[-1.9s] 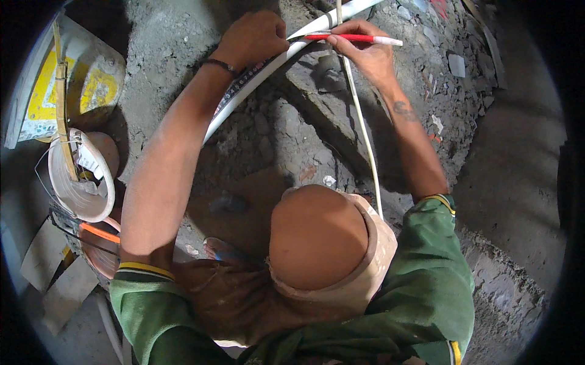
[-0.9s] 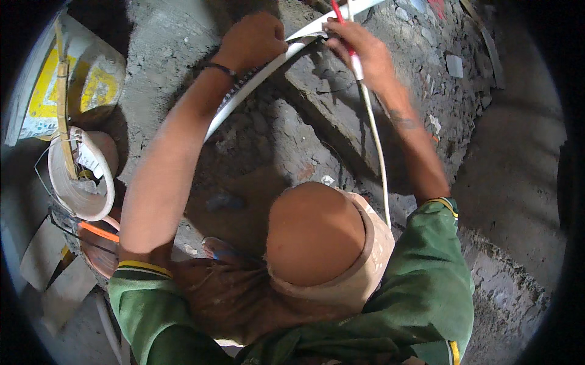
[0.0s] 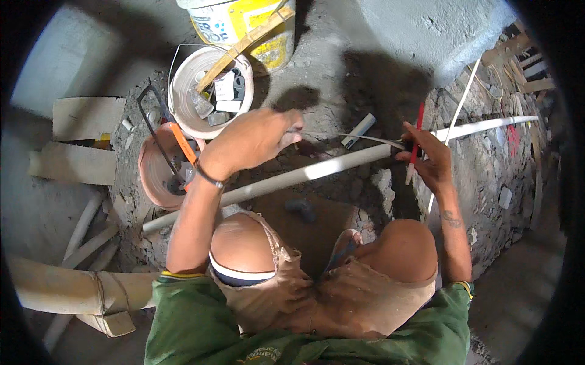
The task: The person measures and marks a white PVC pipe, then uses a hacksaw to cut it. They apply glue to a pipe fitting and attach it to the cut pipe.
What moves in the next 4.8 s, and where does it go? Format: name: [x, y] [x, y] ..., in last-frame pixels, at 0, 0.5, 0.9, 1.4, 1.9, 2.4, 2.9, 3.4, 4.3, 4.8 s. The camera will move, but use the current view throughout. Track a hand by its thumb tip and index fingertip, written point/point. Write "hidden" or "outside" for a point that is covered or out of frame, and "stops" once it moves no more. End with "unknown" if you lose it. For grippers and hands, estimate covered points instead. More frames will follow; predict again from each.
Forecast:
red marker pen: [417, 139] [316, 140] [206, 46] [244, 104] [225, 88] [248, 107] [214, 106] [214, 109] [215, 117] [215, 117]
white marker cap: [409, 174] [337, 175] [216, 78] [246, 112] [232, 113] [244, 125] hidden hidden hidden hidden
tape measure: [388, 142] [314, 149] [215, 89] [235, 89] [235, 89] [235, 89] [235, 89] [235, 89] hidden hidden
small white packet: [225, 87] [225, 87] [225, 87] [225, 87] [225, 87] [225, 87] [225, 87] [214, 88] [192, 93] hidden
left hand: [298, 135]/[297, 127] [257, 159]/[258, 151] [100, 139]/[96, 111] [244, 122]/[238, 111] [225, 117]/[233, 110] [245, 128]/[245, 118] [208, 93]/[205, 82] [219, 83]/[222, 76] [176, 100]/[173, 98] [221, 119]/[220, 116]
right hand: [400, 158]/[405, 123] [323, 165]/[310, 122] [208, 66]/[206, 33] [270, 108]/[281, 104] [266, 88]/[269, 88] [272, 102]/[270, 110] [283, 136]/[280, 140] [300, 139]/[296, 142] [309, 145]/[306, 145] [331, 241]/[332, 239]

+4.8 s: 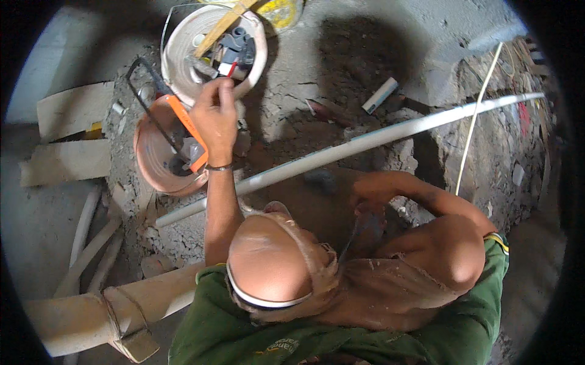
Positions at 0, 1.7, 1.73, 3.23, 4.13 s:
long white PVC pipe: [347, 149] [347, 149] [347, 149] [402, 67] [398, 84]
orange hacksaw: [179, 111] outside outside [474, 83] [439, 67]
left hand: [227, 84]/[225, 81] [359, 135]/[358, 111] [360, 145]/[361, 118] [300, 80]/[297, 68] [358, 99]/[359, 82]
right hand: [357, 215]/[358, 212] [440, 74]/[420, 53] [450, 80]/[431, 58] [468, 152]/[479, 129] [460, 137]/[457, 129]

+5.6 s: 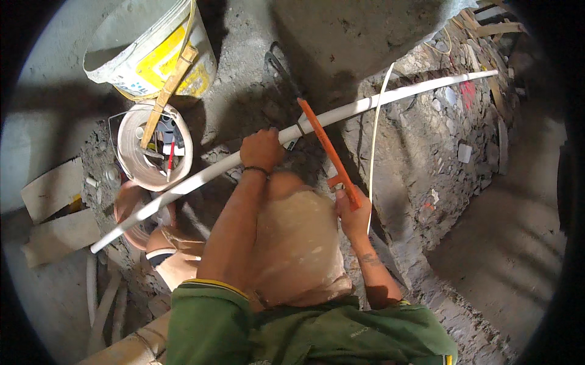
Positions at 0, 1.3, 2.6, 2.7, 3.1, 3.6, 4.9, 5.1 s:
orange hacksaw: [317, 130] [321, 144] [326, 162] [312, 132] [324, 154] [311, 124] [313, 139] [308, 137]
right hand: [338, 191]/[338, 190] [338, 209]/[341, 211] [333, 218]/[333, 207] [325, 197]/[327, 188] [343, 222]/[348, 230] [331, 188]/[335, 196] [336, 206]/[339, 207] [330, 202]/[334, 204]

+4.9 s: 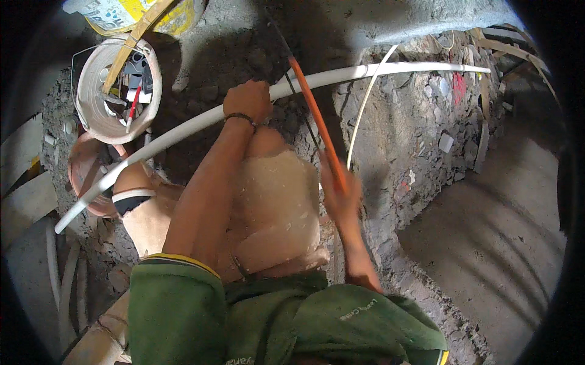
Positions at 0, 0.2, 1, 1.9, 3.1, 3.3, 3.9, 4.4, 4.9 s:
orange hacksaw: [307, 95] [301, 92] [312, 103] [307, 130] [296, 82] [315, 114] [320, 105] [320, 113] [307, 117]
right hand: [324, 171]/[325, 173] [316, 166]/[319, 169] [327, 180]/[331, 180] [321, 214]/[328, 202] [320, 156]/[323, 155] [335, 203]/[341, 205] [337, 181]/[335, 188] [341, 198]/[342, 202] [327, 195]/[329, 190]

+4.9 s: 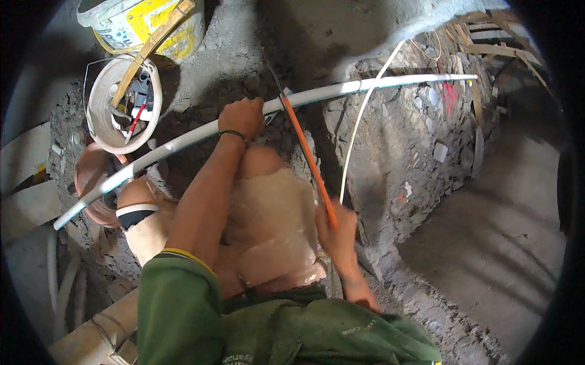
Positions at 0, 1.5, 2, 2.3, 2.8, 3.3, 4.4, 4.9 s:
long white PVC pipe: [271, 106] [277, 103] [271, 101] [273, 103] [270, 105] [278, 102] [273, 103] [281, 94]
orange hacksaw: [298, 130] [303, 104] [315, 139] [300, 112] [301, 134] [290, 84] [296, 79] [326, 109]
left hand: [257, 114]/[255, 111] [260, 114]/[257, 108] [258, 111]/[256, 107] [262, 112]/[256, 109] [259, 115]/[253, 110] [262, 109]/[258, 106] [261, 110]/[257, 104] [262, 107]/[260, 99]
right hand: [320, 205]/[322, 201] [318, 179]/[320, 179] [329, 214]/[330, 215] [317, 184]/[320, 191] [317, 195]/[317, 190] [304, 148]/[308, 157] [310, 142]/[311, 137] [332, 181]/[331, 182]

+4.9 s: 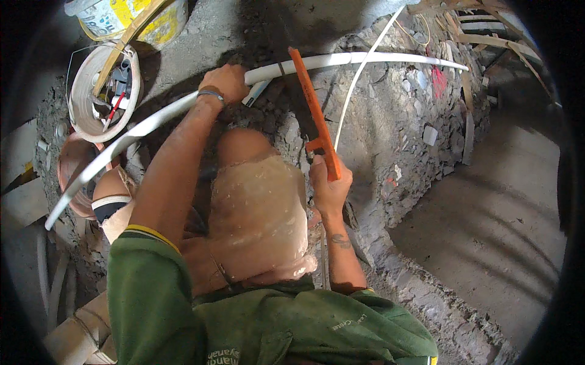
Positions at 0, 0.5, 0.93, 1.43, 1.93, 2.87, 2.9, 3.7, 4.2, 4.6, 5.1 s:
long white PVC pipe: [260, 74] [256, 83] stops
orange hacksaw: [305, 84] [289, 88] [286, 91] [287, 103] [274, 95] [282, 79] [282, 79] [289, 87] [286, 89] [293, 92] [290, 97]
left hand: [241, 87]/[238, 81] [239, 92]/[236, 90] [239, 93]/[236, 89] [240, 93]/[236, 91] [244, 96]/[240, 92] stops
right hand: [314, 158]/[313, 161] [310, 159]/[309, 160] [313, 164]/[314, 169] [310, 171]/[314, 173] [296, 150]/[303, 155] [306, 146]/[307, 152] [306, 147]/[307, 152] [311, 160]/[317, 170] [310, 165]/[313, 170] [312, 169]/[314, 172] [313, 171]/[316, 176]

